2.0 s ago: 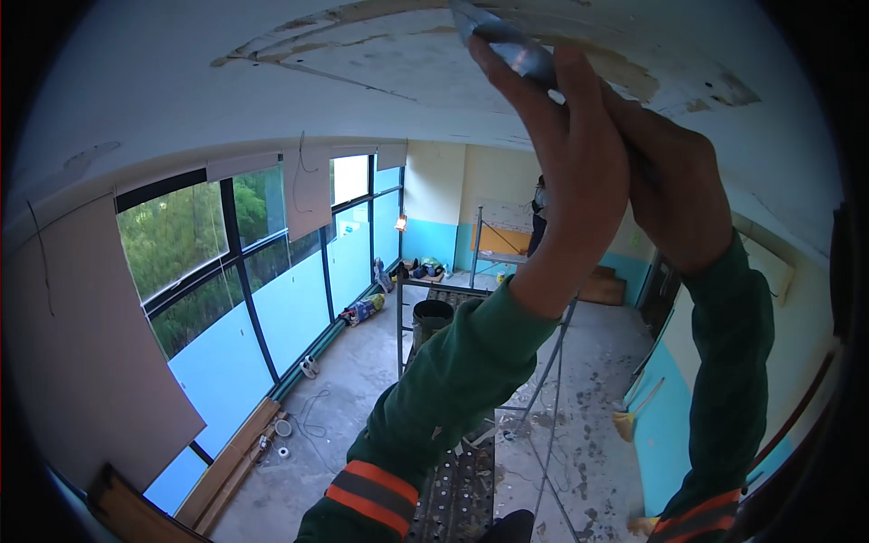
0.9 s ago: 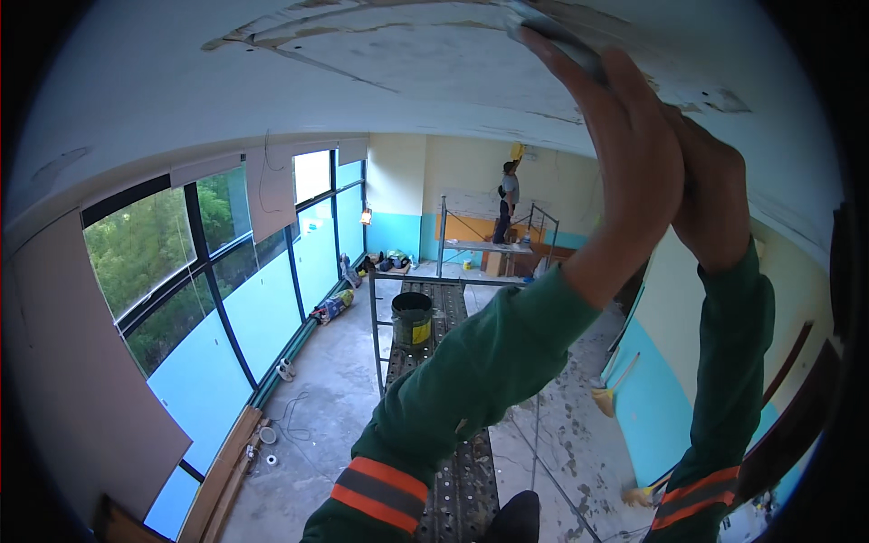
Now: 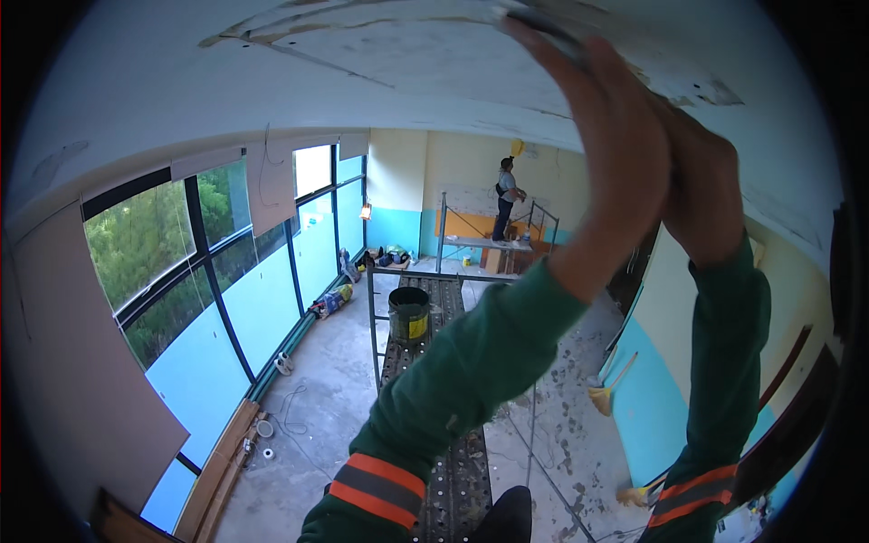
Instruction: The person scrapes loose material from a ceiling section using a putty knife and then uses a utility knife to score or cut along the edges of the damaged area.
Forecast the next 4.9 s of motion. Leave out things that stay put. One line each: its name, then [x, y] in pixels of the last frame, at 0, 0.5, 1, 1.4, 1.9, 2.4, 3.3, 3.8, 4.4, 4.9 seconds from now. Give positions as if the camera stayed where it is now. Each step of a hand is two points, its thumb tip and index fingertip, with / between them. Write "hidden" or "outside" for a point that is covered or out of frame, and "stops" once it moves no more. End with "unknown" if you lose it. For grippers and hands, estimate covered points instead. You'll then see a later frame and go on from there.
putty knife with black handle: [559, 37] [556, 35] [521, 29] [507, 20] [443, 25] [531, 30] [508, 15] [572, 55] [475, 61] [507, 16]
left hand: [566, 13]/[494, 17] [619, 34]/[513, 14] [580, 9]/[494, 9] [555, 18]/[487, 15] [482, 14]/[481, 3] [580, 15]/[502, 19] outside/[490, 7] [610, 31]/[528, 37] [480, 50]/[446, 43] outside/[491, 17]
right hand: [628, 146]/[617, 83] [622, 136]/[612, 69] [607, 111]/[589, 52] [609, 105]/[577, 48] [549, 79]/[518, 41] [620, 121]/[605, 62] [614, 89]/[589, 40] [644, 131]/[627, 77] [568, 126]/[536, 74] [623, 98]/[595, 51]

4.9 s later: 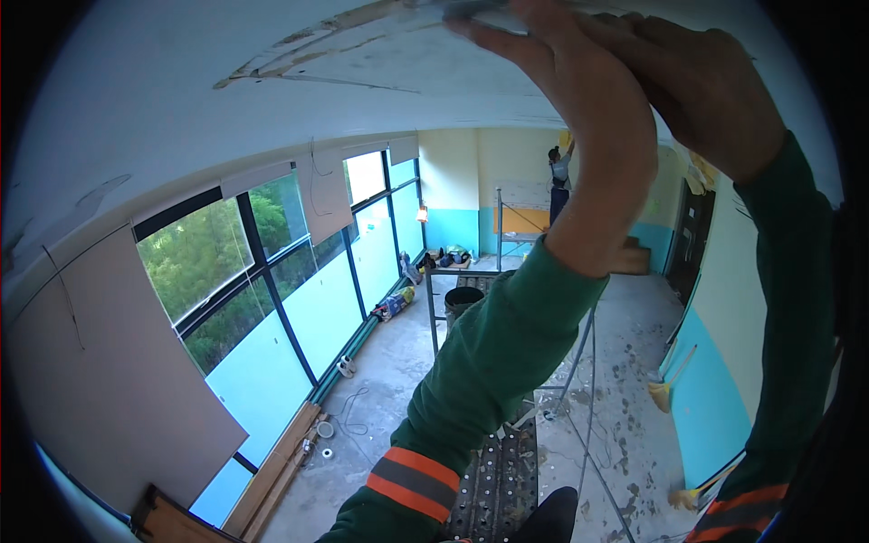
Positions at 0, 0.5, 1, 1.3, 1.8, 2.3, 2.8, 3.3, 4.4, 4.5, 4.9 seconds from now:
putty knife with black handle: [500, 14] [398, 33] [483, 70] [543, 34] [451, 67] [475, 75] [392, 124] [363, 114] [328, 41] [306, 39] [532, 310]
left hand: outside/[487, 17] [394, 4]/outside [499, 64]/[470, 64] [562, 24]/[513, 33] [457, 65]/[454, 63] [463, 85]/[506, 73] [340, 74]/[426, 61] [344, 119]/[395, 99] [294, 60]/[316, 32] [324, 81]/[340, 55] [354, 56]/[386, 71]
right hand: [640, 80]/[599, 34] [512, 56]/[464, 20] [575, 133]/[536, 83] [637, 108]/[608, 47] [542, 127]/[503, 70] [566, 199]/[533, 107] [378, 175]/[401, 108] [304, 176]/[303, 151] [178, 201]/[184, 139] [217, 173]/[274, 93] [513, 343]/[522, 304]

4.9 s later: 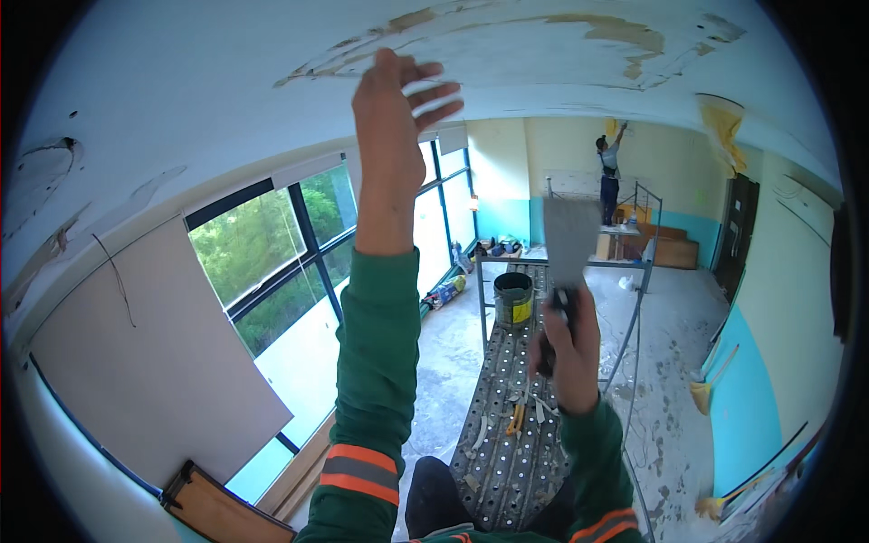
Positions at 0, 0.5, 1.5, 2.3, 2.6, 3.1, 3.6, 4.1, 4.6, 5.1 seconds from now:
putty knife with black handle: [565, 282] [536, 414] [545, 421] [503, 36] [509, 34] [512, 33] [477, 24] [494, 31] [510, 28] [523, 19]
left hand: [392, 58]/[422, 68] [386, 31]/[397, 29] [473, 64]/[462, 55] [525, 27]/[488, 28] [541, 15]/[490, 23] [518, 15]/[468, 28] [501, 10]/[463, 23] [507, 16]/[474, 24] [536, 1]/[507, 25] outside/[479, 20]
right hand: [546, 313]/[556, 277] [527, 434]/[534, 418] [536, 438]/[544, 423] [605, 87]/[554, 43] [605, 92]/[558, 48] [603, 85]/[555, 36] [599, 74]/[541, 28] [607, 91]/[553, 37] [624, 79]/[570, 32] [612, 57]/[559, 16]

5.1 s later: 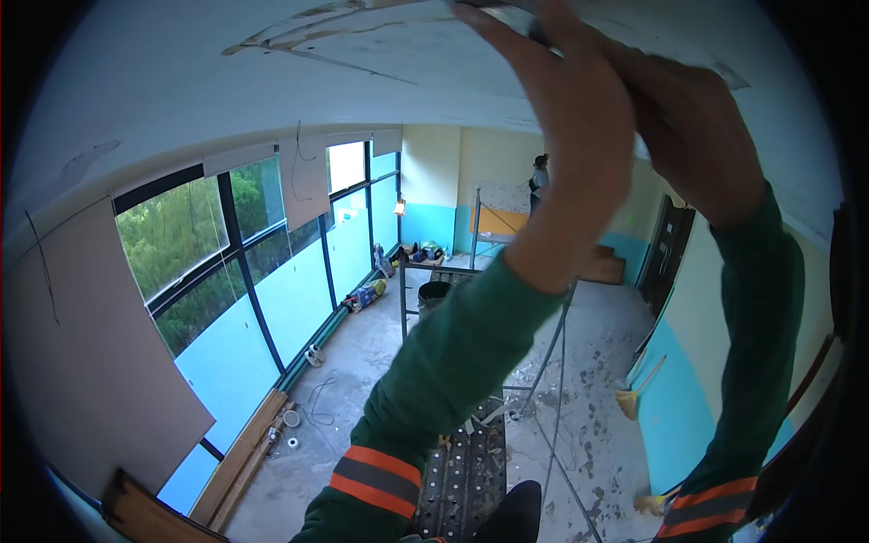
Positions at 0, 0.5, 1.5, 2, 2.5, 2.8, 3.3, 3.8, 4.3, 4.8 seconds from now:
putty knife with black handle: [523, 22] [581, 161] [518, 457] [510, 480] [498, 500] [507, 493] [507, 493] [458, 517] [449, 509] [445, 511]
left hand: outside/[468, 15] [467, 56]/[379, 54] outside [690, 209]/[688, 181] [389, 469]/[385, 459] [384, 485]/[376, 478] [391, 481]/[384, 476] [392, 480]/[387, 475] [390, 478]/[387, 474] [373, 491]/[367, 478]
right hand: [607, 78]/[563, 26] [630, 227]/[612, 171] [519, 474]/[525, 458] [508, 489]/[514, 473] [498, 509]/[510, 499] [504, 503]/[514, 495] [504, 507]/[519, 495] [473, 525]/[480, 513] [455, 522]/[462, 506] [482, 508]/[497, 501]

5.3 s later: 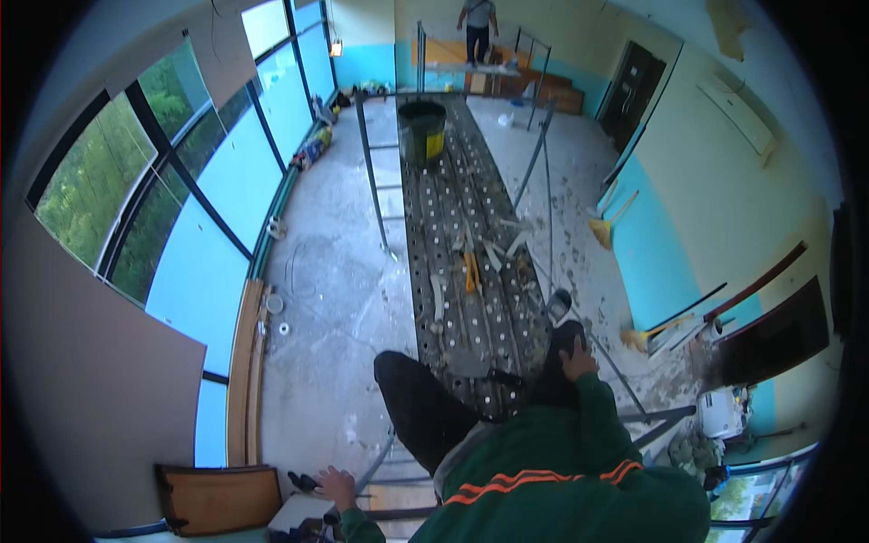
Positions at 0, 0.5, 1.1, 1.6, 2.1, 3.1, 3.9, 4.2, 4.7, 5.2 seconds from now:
putty knife with black handle: [486, 372] [490, 372] [559, 294] [556, 112] [376, 185] [334, 282] [325, 271] [376, 218] [433, 216] [446, 218]
left hand: [343, 471]/[330, 469] [373, 498]/[366, 503] [383, 500]/[374, 502] [351, 511]/[323, 534] [346, 512]/[339, 528] [359, 517]/[353, 529] [362, 520]/[357, 537] [348, 529]/outside [250, 499]/[253, 506] [246, 289]/[247, 287]
right hand: [559, 355]/[579, 337] [504, 389]/[507, 370] [563, 320]/[576, 299] [574, 138]/[582, 110] [401, 190]/[404, 172] [373, 278]/[375, 264] [373, 266]/[373, 257] [414, 231]/[414, 221] [454, 242]/[454, 228] [469, 292]/[480, 279]

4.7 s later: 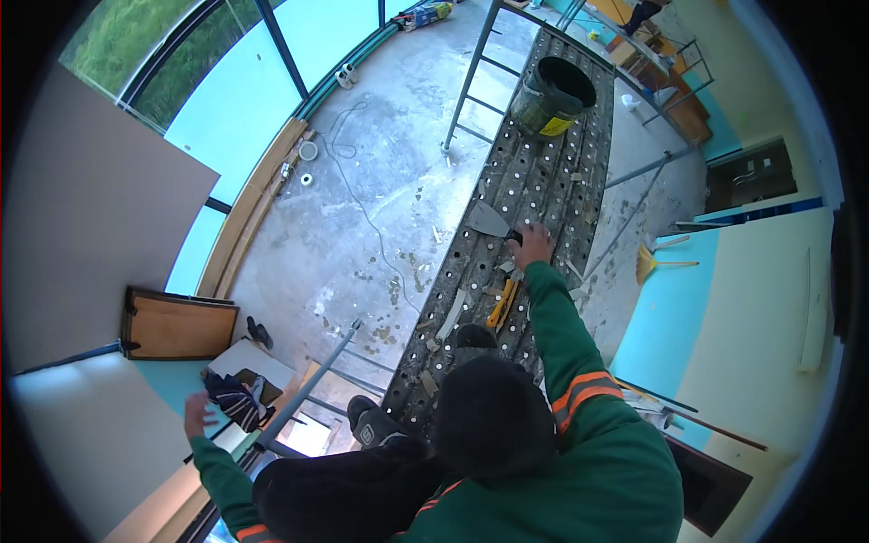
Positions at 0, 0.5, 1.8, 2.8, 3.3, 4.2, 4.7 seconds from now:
putty knife with black handle: [505, 231] [514, 255] stops
left hand: [201, 394]/[202, 397] [255, 200]/[258, 193] unknown
right hand: [512, 243]/[521, 227] [492, 301]/[512, 291] unknown

